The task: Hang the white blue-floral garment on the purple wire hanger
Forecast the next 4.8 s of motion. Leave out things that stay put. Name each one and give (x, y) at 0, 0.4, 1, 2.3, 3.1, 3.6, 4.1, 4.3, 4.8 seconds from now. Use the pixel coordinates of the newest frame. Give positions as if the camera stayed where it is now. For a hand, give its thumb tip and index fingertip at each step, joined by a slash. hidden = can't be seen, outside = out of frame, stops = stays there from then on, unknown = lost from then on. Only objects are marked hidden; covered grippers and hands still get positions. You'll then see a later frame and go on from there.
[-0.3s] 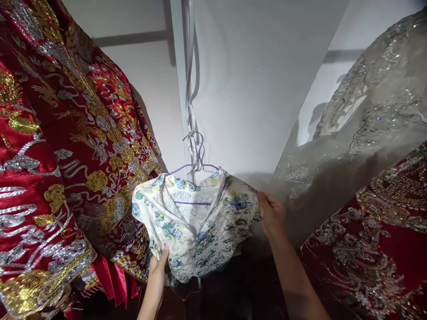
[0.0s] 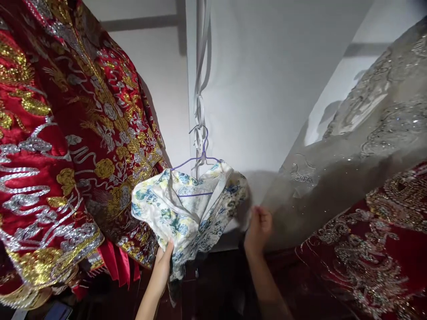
white blue-floral garment: (189, 213) (182, 215) (214, 204) (203, 205) (220, 215) (222, 254) (204, 261) (189, 243) (203, 235)
purple wire hanger: (202, 160) (199, 163) (208, 168) (208, 168) (208, 168) (208, 168) (208, 168) (206, 172) (215, 168)
left hand: (171, 239)/(171, 234) (176, 241)/(178, 234) (209, 248)/(213, 244) (208, 176)/(209, 177) (190, 213)/(190, 213) (228, 230)/(231, 228) (181, 253)/(174, 264) (166, 242)/(159, 259) (160, 230)/(160, 231)
right hand: (252, 209)/(251, 210) (198, 232)/(198, 244) (209, 236)/(210, 250) (211, 181)/(208, 191) (214, 238)/(216, 251) (219, 224)/(208, 233) (204, 237)/(204, 230) (201, 196)/(197, 186) (222, 195)/(223, 200)

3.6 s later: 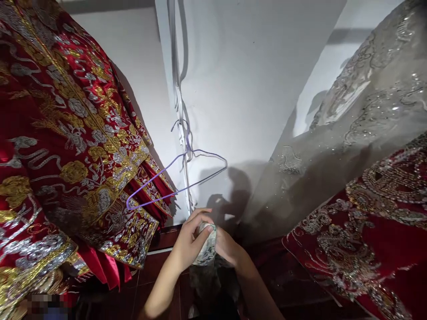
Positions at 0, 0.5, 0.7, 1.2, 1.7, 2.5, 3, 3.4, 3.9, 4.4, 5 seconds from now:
white blue-floral garment: (206, 252) (187, 260) (172, 243) (188, 233) (192, 220) (189, 215) (218, 209) (210, 214) (201, 209) (202, 245) (167, 252)
purple wire hanger: (187, 164) (187, 164) (182, 171) (195, 164) (199, 163) (201, 159) (192, 156) (186, 157) (185, 156) (163, 184) (141, 207)
left hand: (211, 227)/(215, 225) (166, 252)/(160, 263) (149, 244)/(142, 261) (143, 231)/(144, 232) (152, 201)/(154, 202) (167, 169)/(171, 161) (157, 170)/(160, 167) (169, 175)/(166, 163) (162, 174)/(157, 162) (170, 184)/(182, 175) (151, 212)/(151, 225)
right hand: (204, 221)/(194, 231) (187, 236)/(188, 228) (185, 194)/(182, 183) (208, 191)/(209, 197) (211, 191)/(215, 198) (201, 203)/(197, 192) (259, 171)/(250, 175) unknown

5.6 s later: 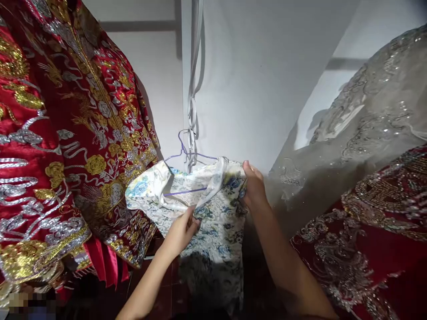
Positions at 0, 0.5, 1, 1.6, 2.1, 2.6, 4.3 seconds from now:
white blue-floral garment: (204, 218) (200, 219) (197, 222) (187, 215) (191, 214) (198, 217) (206, 211)
purple wire hanger: (185, 156) (196, 174) (190, 177) stops
left hand: (199, 221)/(199, 207) (200, 242)/(204, 248) (191, 257)/(197, 259) (193, 253)/(192, 251) (193, 238)/(184, 239) (194, 190)/(183, 189) (172, 188)/(172, 184)
right hand: (245, 163)/(241, 166) (254, 185)/(248, 188) (250, 215)/(247, 213) (195, 258)/(200, 263) (194, 257)/(200, 263) (201, 248)/(206, 249) (237, 205)/(232, 204)

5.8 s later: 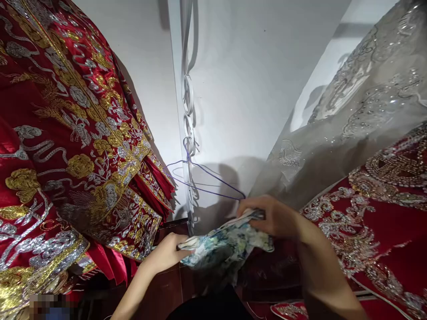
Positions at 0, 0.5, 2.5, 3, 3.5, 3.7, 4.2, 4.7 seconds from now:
white blue-floral garment: (223, 247) (204, 218) (212, 225) (165, 253) (221, 209) (204, 208) (190, 203) (185, 206)
purple wire hanger: (193, 173) (187, 164) (169, 182) (180, 180) (221, 127) (194, 144) (197, 150) (198, 147)
left hand: (198, 251)/(190, 258) (179, 230)/(181, 235) (176, 176)/(181, 177) (204, 174)/(210, 177) (163, 189)/(176, 191) (172, 206)/(168, 199) (173, 226)/(171, 219) (174, 226)/(171, 221)

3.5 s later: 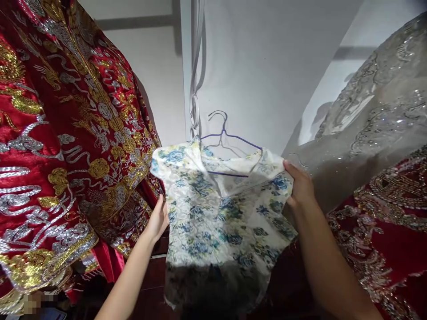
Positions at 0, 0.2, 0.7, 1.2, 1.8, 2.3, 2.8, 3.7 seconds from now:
white blue-floral garment: (220, 218) (205, 216) (192, 211) (186, 213) (214, 204) (207, 204) (186, 196) (216, 253)
purple wire hanger: (223, 140) (198, 154) (200, 159) stops
left hand: (167, 194)/(179, 197) (174, 211)/(171, 205) (173, 231)/(172, 225) (174, 231)/(172, 227) (211, 230)/(210, 237) (202, 190)/(200, 174) (137, 175)/(140, 175) (215, 219)/(218, 220)
right hand: (282, 162)/(280, 165) (257, 166)/(251, 169) (253, 209)/(249, 211) (203, 226)/(205, 236) (215, 197)/(215, 206) (209, 173)/(208, 184) (206, 198)/(207, 209) (212, 232)/(204, 230)

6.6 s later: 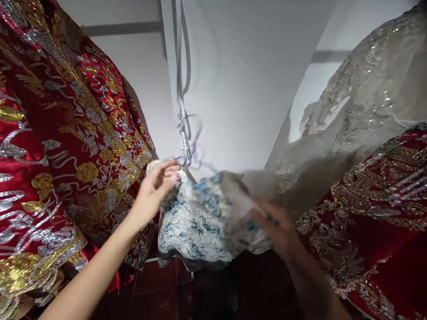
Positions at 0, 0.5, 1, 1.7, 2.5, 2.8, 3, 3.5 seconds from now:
white blue-floral garment: (204, 218) (164, 256) (190, 210) (182, 202) (171, 213) (188, 204) (192, 202) (188, 199)
purple wire hanger: (193, 160) (156, 216) (181, 135) (182, 159) stops
left hand: (176, 178)/(174, 164) (162, 221)/(167, 220) (157, 201)/(156, 189) (162, 207)/(172, 207) (169, 227)/(169, 224) (190, 244)/(189, 247) (192, 234)/(193, 239) (188, 216)/(188, 213)
right hand: (245, 213)/(238, 208) (206, 212)/(202, 201) (222, 149)/(221, 155) (209, 214)/(207, 216) (184, 240)/(190, 252) (184, 240)/(187, 250) (194, 223)/(194, 234) (190, 170)/(187, 180)

